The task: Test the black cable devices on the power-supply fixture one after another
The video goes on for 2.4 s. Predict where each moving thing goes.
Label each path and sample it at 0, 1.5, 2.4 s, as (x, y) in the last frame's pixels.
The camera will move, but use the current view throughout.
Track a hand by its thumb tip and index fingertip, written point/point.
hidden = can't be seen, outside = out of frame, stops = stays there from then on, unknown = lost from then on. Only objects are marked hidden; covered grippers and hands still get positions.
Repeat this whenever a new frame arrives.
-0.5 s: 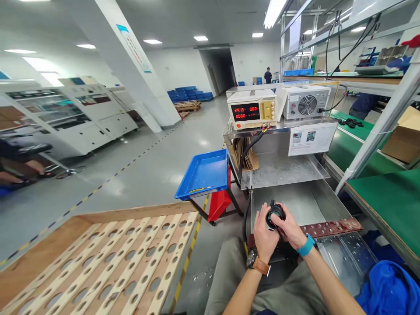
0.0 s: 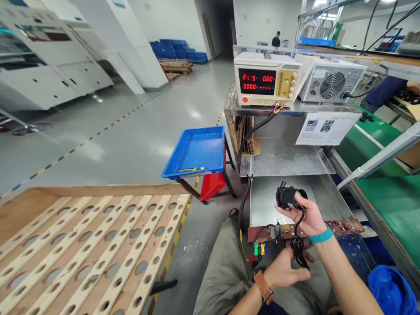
black cylindrical pump with cable: (291, 199) (284, 201) (284, 203)
left hand: (309, 277)/(309, 250) (284, 209)/(277, 210) (282, 209)/(277, 209)

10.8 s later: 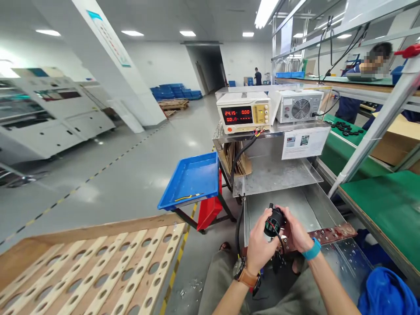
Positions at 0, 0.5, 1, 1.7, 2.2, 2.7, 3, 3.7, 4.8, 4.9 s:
black cylindrical pump with cable: (274, 224) (277, 221) (283, 217) (284, 221) (284, 238) (292, 256) (284, 213) (278, 219) stops
small black pump head cap: (272, 209) (271, 206) (268, 212) (270, 208) (270, 220) (276, 223) (272, 208) hidden hidden hidden
left hand: (277, 232)/(273, 212) (272, 233)/(273, 208) (286, 255)/(280, 233) (277, 262)/(276, 265) (274, 243)/(266, 221) (278, 260)/(268, 230) (275, 254)/(276, 245) (272, 219)/(269, 224) (272, 223)/(270, 229) (272, 223)/(270, 229)
right hand: (286, 208)/(276, 207) (269, 219)/(273, 208) (279, 210)/(272, 211) (275, 219)/(273, 204) (274, 244)/(272, 215) (279, 256)/(273, 227) (275, 210)/(275, 206) (271, 214)/(273, 215) stops

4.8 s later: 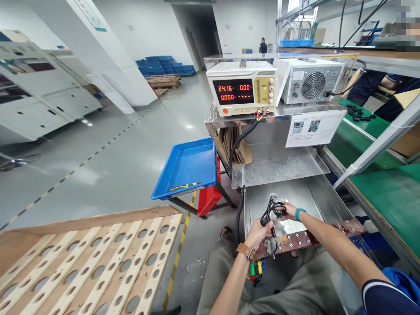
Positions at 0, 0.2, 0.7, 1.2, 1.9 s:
left hand: (276, 221)/(272, 225) (275, 221)/(272, 225) (276, 221)/(272, 225) (274, 221)/(271, 225) (281, 213)/(275, 199)

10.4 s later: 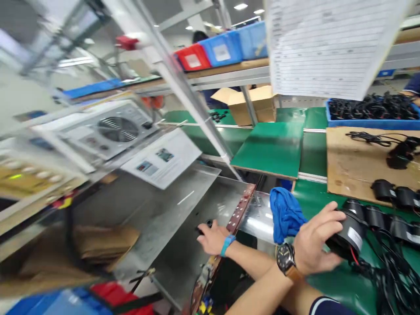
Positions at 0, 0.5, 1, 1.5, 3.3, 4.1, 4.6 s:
black cylindrical pump with cable: (346, 236) (162, 289) (140, 297) (151, 273) (193, 245) stops
small black pump head cap: (209, 225) (164, 260) (131, 280) (137, 272) hidden hidden hidden
left hand: (350, 262)/(341, 226) (164, 292)/(131, 302) (152, 292)/(124, 294) (158, 291)/(138, 287) (183, 262)/(196, 262) stops
right hand: (198, 241)/(199, 228) (165, 242)/(160, 254) (134, 286)/(142, 270) (135, 281)/(150, 259) (197, 244)/(200, 239) stops

